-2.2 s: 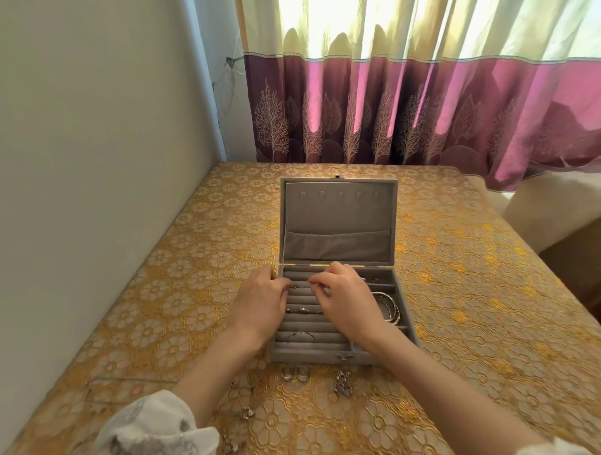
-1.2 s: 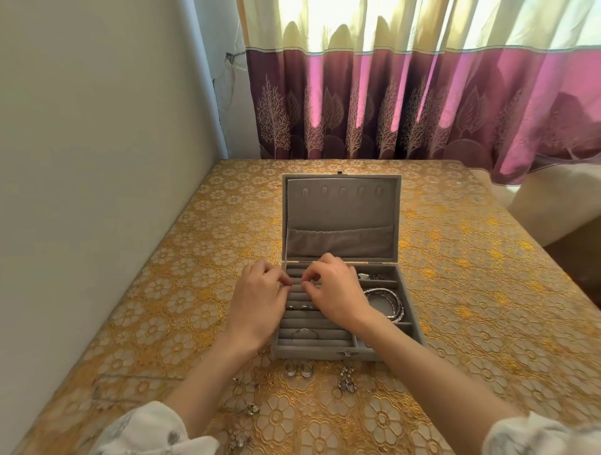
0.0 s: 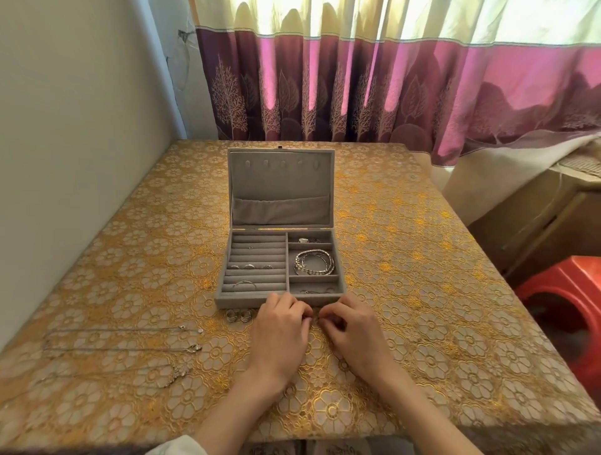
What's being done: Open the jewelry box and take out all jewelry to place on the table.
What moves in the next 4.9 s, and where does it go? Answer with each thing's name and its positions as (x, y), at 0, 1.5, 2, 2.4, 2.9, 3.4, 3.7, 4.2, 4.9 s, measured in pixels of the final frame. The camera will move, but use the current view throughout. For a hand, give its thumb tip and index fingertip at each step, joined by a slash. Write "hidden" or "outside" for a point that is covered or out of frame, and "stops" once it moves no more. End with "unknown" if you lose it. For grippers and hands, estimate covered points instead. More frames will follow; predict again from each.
gold ring: (235, 267) (234, 267) (238, 267) (231, 263) (230, 316) (234, 348) (233, 348) (234, 340) (233, 337)
left hand: (312, 317)/(312, 313) (233, 260)/(240, 251) (237, 259)/(240, 258) (230, 253)/(232, 257) (229, 311)/(233, 311) (234, 360)/(233, 355) (234, 360)/(234, 345) (235, 349)/(235, 327) (236, 350)/(234, 323)
right hand: (319, 321)/(317, 318) (259, 241)/(252, 234) (252, 245)/(249, 243) (270, 252)/(270, 250) (327, 311)/(326, 309) (327, 325)/(331, 320) (327, 323)/(333, 322) (329, 320)/(333, 319) (329, 319)/(332, 314)

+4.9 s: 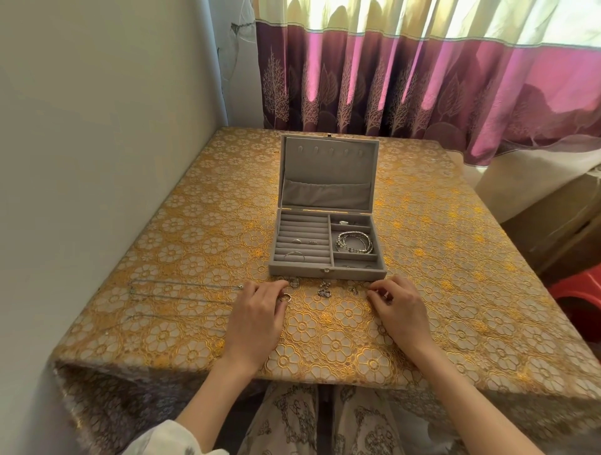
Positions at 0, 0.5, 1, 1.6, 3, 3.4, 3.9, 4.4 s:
silver ring with stone: (298, 240) (298, 240) (298, 240) (297, 236) (309, 304) stops
thin silver ring: (312, 242) (312, 242) (313, 240) (327, 249) (328, 307) stops
thick beaded silver bracelet: (354, 242) (354, 242) (354, 242) (354, 242) (354, 242) (354, 242) (350, 241) (364, 223)
left hand: (286, 310)/(286, 286) (279, 261)/(285, 253) (297, 233)/(298, 230) (294, 233)/(299, 232) (313, 299)/(317, 289) (295, 258)/(301, 247) (301, 250)/(301, 249) (295, 245)/(299, 247)
right hand: (368, 292)/(370, 288) (365, 263)/(361, 259) (314, 234)/(312, 230) (326, 245)/(321, 244) (331, 295)/(330, 296) (345, 272)/(341, 275) (341, 237)/(346, 234) (372, 216)/(366, 221)

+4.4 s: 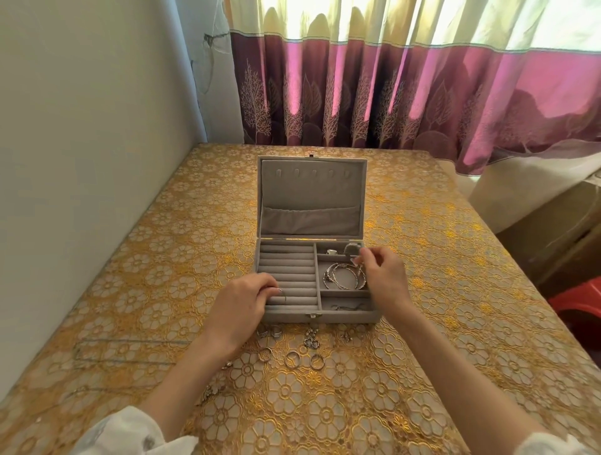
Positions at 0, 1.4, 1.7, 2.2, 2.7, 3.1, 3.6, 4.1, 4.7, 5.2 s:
small thin open bangle: (281, 295) (352, 370) stops
thick beaded silver bracelet: (354, 254) (407, 329) (408, 339) (411, 299) (400, 300) stops
thin silver bangle: hidden hidden hidden hidden hidden hidden (349, 275) (339, 275) (381, 254) (451, 274)
silver bangle with charm: (344, 277) (344, 277) (344, 277) (344, 277) (344, 277) (344, 277) (344, 277) (344, 277) (347, 275) (370, 264)
left hand: (276, 286)/(280, 288) (399, 349)/(391, 324) (394, 330)/(393, 323) (407, 276)/(399, 270) (407, 284)/(395, 269) (404, 295)/(396, 275) (329, 269)/(333, 259) (328, 269)/(330, 261) (339, 270)/(342, 266) (355, 250)/(361, 247)
right hand: (363, 247)/(357, 252) (425, 309)/(414, 316) (427, 320)/(421, 325) (423, 300)/(423, 288) (410, 297)/(409, 280) (410, 302)/(414, 275) (378, 274)/(371, 266) (333, 272)/(332, 276) (392, 252)/(385, 255) (454, 284)/(449, 282)

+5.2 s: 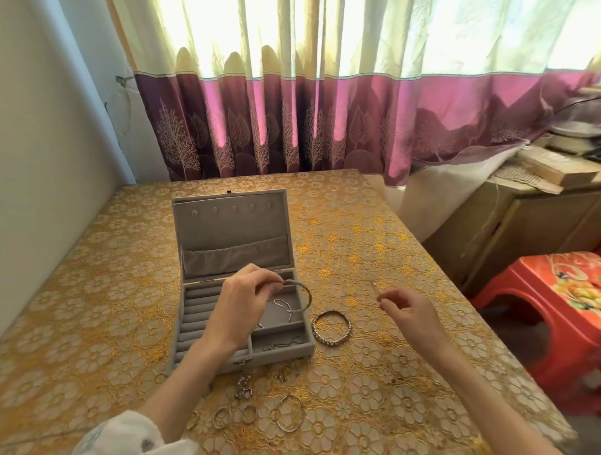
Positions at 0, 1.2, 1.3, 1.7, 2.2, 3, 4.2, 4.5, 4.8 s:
thin silver bangle: (376, 291) (378, 319) stops
silver bangle with charm: (293, 296) (349, 336) (351, 336) (376, 329) (424, 313) stops
left hand: (279, 284)/(284, 280) (334, 312)/(337, 314) (336, 313)/(340, 314) (360, 311)/(361, 307) (388, 340)/(389, 313) (383, 355)/(391, 322) (254, 320)/(256, 308) (282, 332)/(283, 324) (283, 328)/(283, 322)
right hand: (379, 300)/(374, 299) (383, 333)/(373, 325) (380, 329)/(373, 319) (387, 322)/(382, 323) (440, 305)/(436, 311) (435, 315)/(438, 301) (285, 294)/(288, 291) (290, 292)/(293, 291) (287, 287)/(290, 294)

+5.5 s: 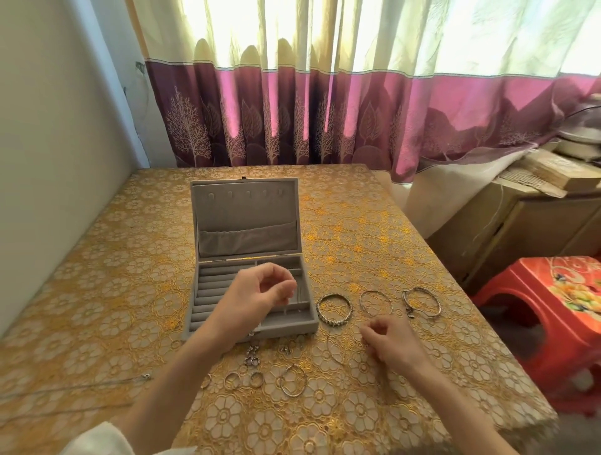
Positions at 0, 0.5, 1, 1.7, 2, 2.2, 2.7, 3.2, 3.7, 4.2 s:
thin chain bracelet: (286, 308) (327, 320) (334, 331) (392, 344) (390, 346) (387, 341) (389, 339) (393, 342) (389, 338) hidden
left hand: (296, 286)/(298, 287) (328, 310)/(327, 311) (330, 312)/(333, 316) (380, 326)/(378, 333) (380, 321)/(377, 324) (378, 315)/(371, 318) (375, 340)/(387, 326) (380, 340)/(398, 321) (370, 334)/(387, 311) (279, 302)/(288, 286)
right hand: (359, 327)/(359, 338) (351, 315)/(341, 312) (335, 344)/(335, 353) (408, 339)/(405, 343) (403, 331)/(401, 336) (403, 324)/(399, 327) (400, 336)/(396, 331) (406, 349)/(400, 347) (400, 353)/(392, 351) (317, 286)/(311, 283)

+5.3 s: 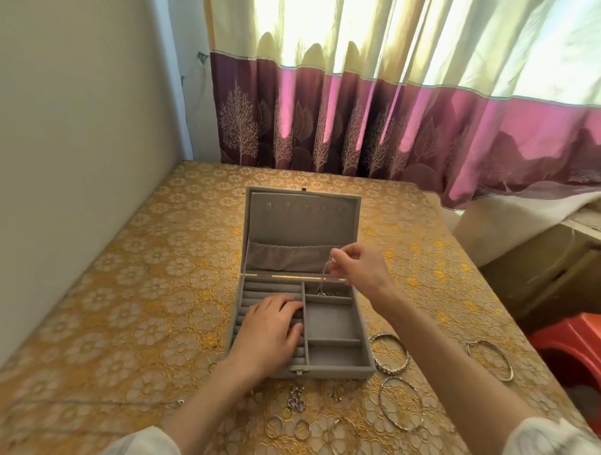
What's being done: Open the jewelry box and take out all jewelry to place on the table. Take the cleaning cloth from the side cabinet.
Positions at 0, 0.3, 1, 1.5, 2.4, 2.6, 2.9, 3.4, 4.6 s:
silver chain with pendant: (324, 280) (345, 254) (446, 287) (462, 430) outside outside outside (564, 449) hidden
left hand: (303, 317)/(307, 292) (331, 258)/(332, 236) (418, 299)/(420, 309) (426, 436)/(422, 435) outside/(398, 449) outside/(400, 454) (423, 452)/(406, 449) outside outside
right hand: (331, 249)/(332, 256) (366, 190)/(361, 200) (530, 211)/(538, 223) (567, 406)/(563, 417) (541, 441)/(550, 451) (544, 444)/(546, 450) (551, 447)/(549, 442) outside outside

